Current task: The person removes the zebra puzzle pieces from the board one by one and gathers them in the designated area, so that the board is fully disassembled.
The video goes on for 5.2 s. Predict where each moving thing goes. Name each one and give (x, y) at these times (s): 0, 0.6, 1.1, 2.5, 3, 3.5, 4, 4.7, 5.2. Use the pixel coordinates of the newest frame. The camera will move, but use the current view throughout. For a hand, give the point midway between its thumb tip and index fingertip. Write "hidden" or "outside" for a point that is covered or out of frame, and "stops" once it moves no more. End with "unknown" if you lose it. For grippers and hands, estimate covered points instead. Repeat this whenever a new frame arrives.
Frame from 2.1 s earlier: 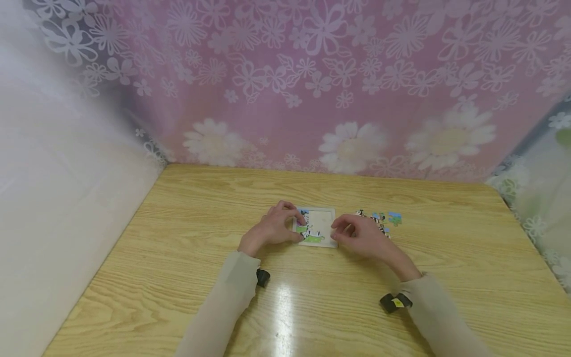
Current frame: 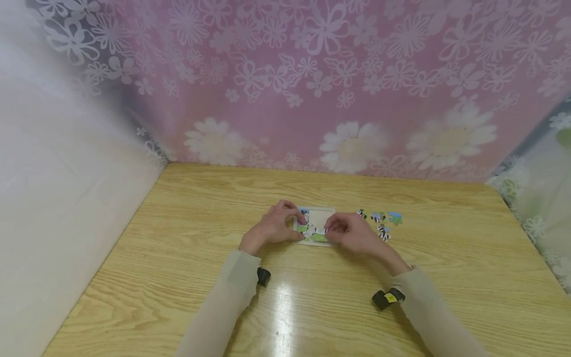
green puzzle piece with zebra legs: (319, 236) (352, 230) (374, 232) (403, 235) stops
left hand: (310, 230) (310, 231) (310, 231) (310, 231) (310, 230) (308, 215) stops
right hand: (332, 233) (363, 228) (385, 228) (412, 229) (410, 227) (384, 221) (351, 219) (317, 218) (314, 221)

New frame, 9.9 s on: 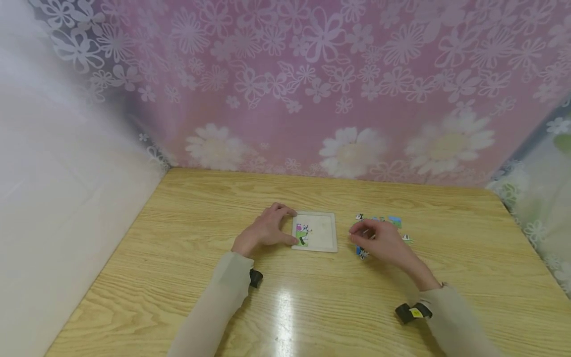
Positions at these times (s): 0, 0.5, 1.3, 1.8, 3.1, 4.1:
puzzle piece with pink zebra muzzle: (302, 229) (302, 229) (302, 228) (302, 228) (302, 228) (347, 226)
right hand: (355, 236) (324, 228) (312, 230) (312, 229) (314, 225) (357, 225)

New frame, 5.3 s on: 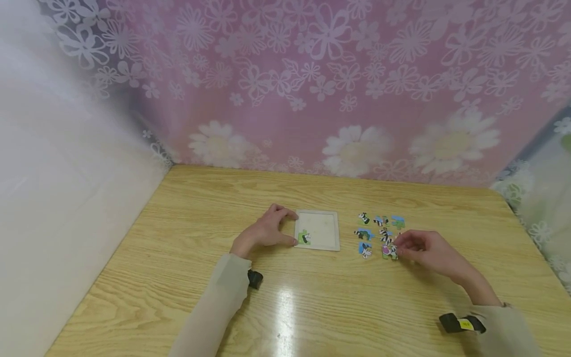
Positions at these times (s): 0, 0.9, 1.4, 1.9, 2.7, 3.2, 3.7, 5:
right hand: (399, 246) (394, 241) (374, 234) (354, 232) (323, 234) (317, 236) (316, 237) (319, 233)

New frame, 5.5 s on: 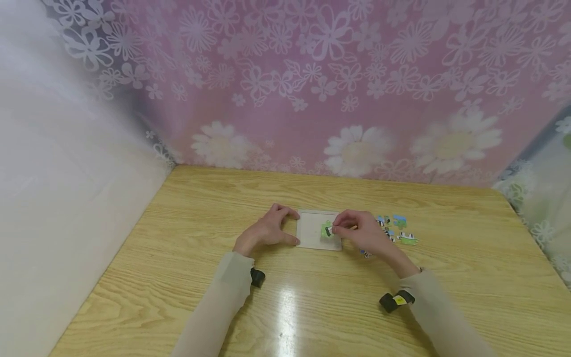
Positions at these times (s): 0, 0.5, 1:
green corner puzzle piece with hoof: (327, 231) (354, 233) (378, 238)
right hand: (338, 228) (364, 230) (388, 234)

